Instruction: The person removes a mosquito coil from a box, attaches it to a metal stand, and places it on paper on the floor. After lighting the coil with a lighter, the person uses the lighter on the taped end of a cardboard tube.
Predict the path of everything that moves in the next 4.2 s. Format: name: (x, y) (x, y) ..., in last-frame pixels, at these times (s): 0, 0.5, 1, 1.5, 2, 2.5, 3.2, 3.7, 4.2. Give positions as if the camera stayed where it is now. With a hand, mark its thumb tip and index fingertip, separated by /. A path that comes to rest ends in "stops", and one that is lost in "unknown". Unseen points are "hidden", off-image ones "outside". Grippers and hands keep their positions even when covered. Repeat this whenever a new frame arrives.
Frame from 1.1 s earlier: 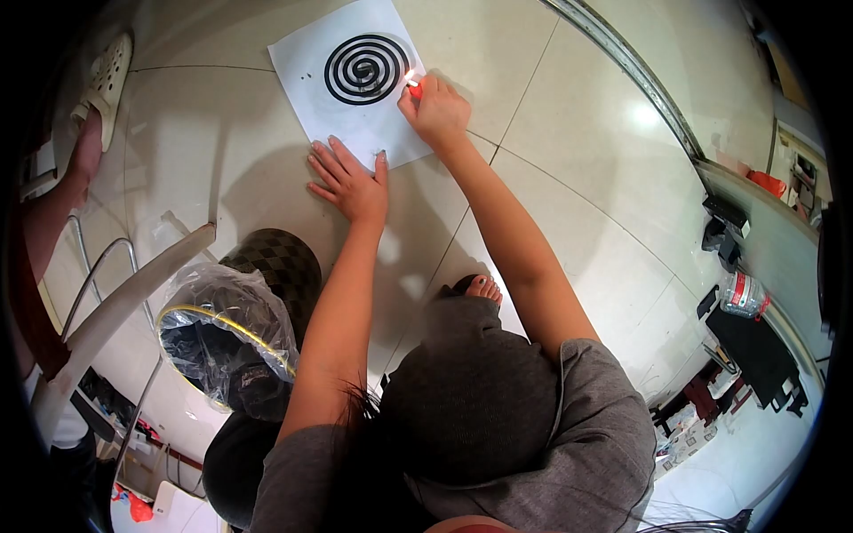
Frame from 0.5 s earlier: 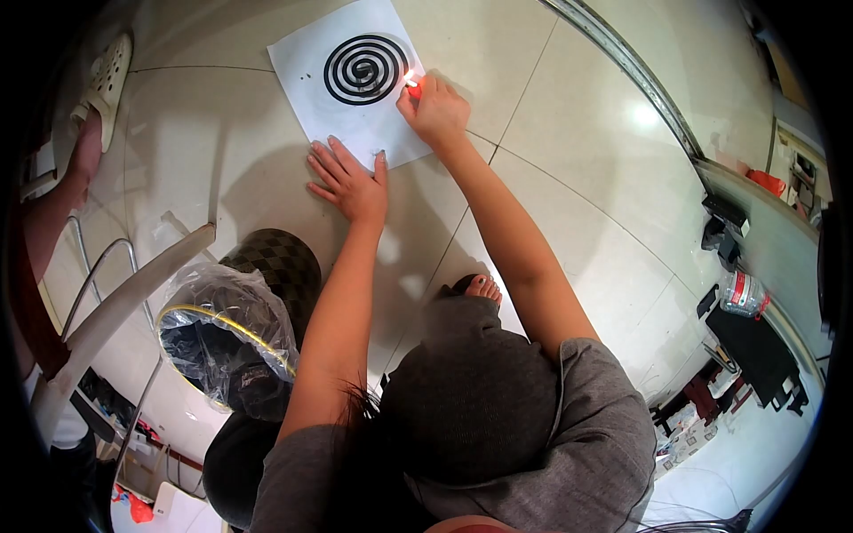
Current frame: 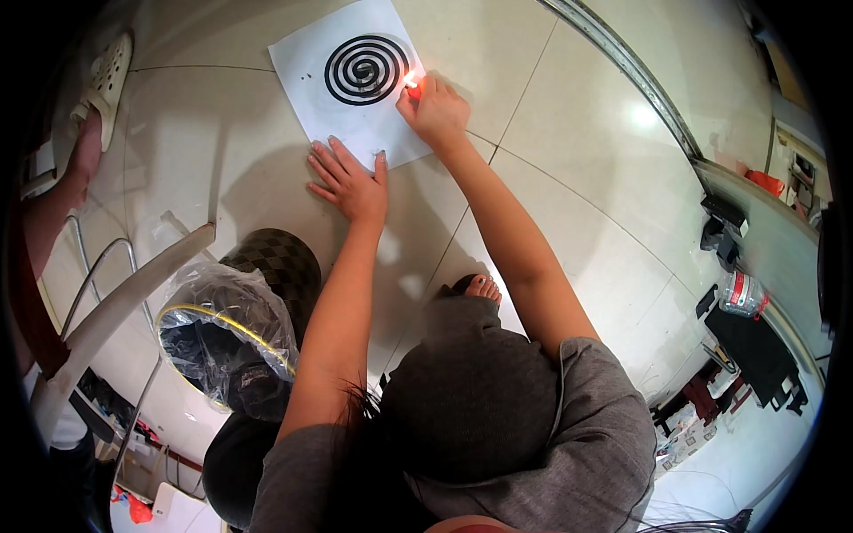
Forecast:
red lighter: (414, 91) (414, 91) (414, 91) (457, 120) (514, 151) (747, 257) hidden hidden hidden
right hand: (405, 93)/(423, 92) (405, 94)/(422, 93) (404, 94)/(421, 93) (442, 126)/(464, 114) (503, 146)/(500, 153) (738, 251)/(703, 228) unknown

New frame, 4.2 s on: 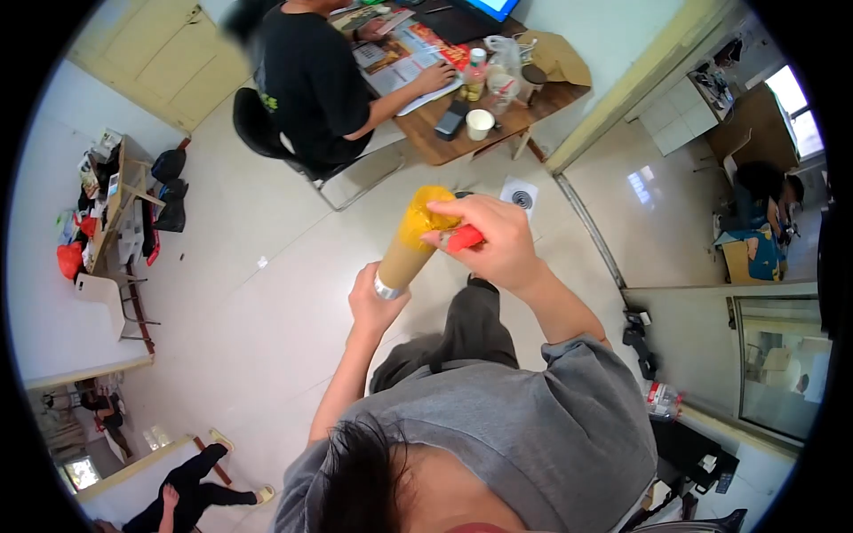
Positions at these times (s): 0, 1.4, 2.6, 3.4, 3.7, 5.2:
red lighter: (464, 239) (138, 76) outside outside stops
long cardboard tube with yellow taped end: (405, 256) (148, 102) (197, 19) stops
left hand: (404, 284)/(389, 265) (99, 115)/(105, 111) (180, 5)/(183, 5) (187, 1)/(190, 2) stops
right hand: (438, 238)/(439, 205) (131, 88)/(142, 77) outside outside stops

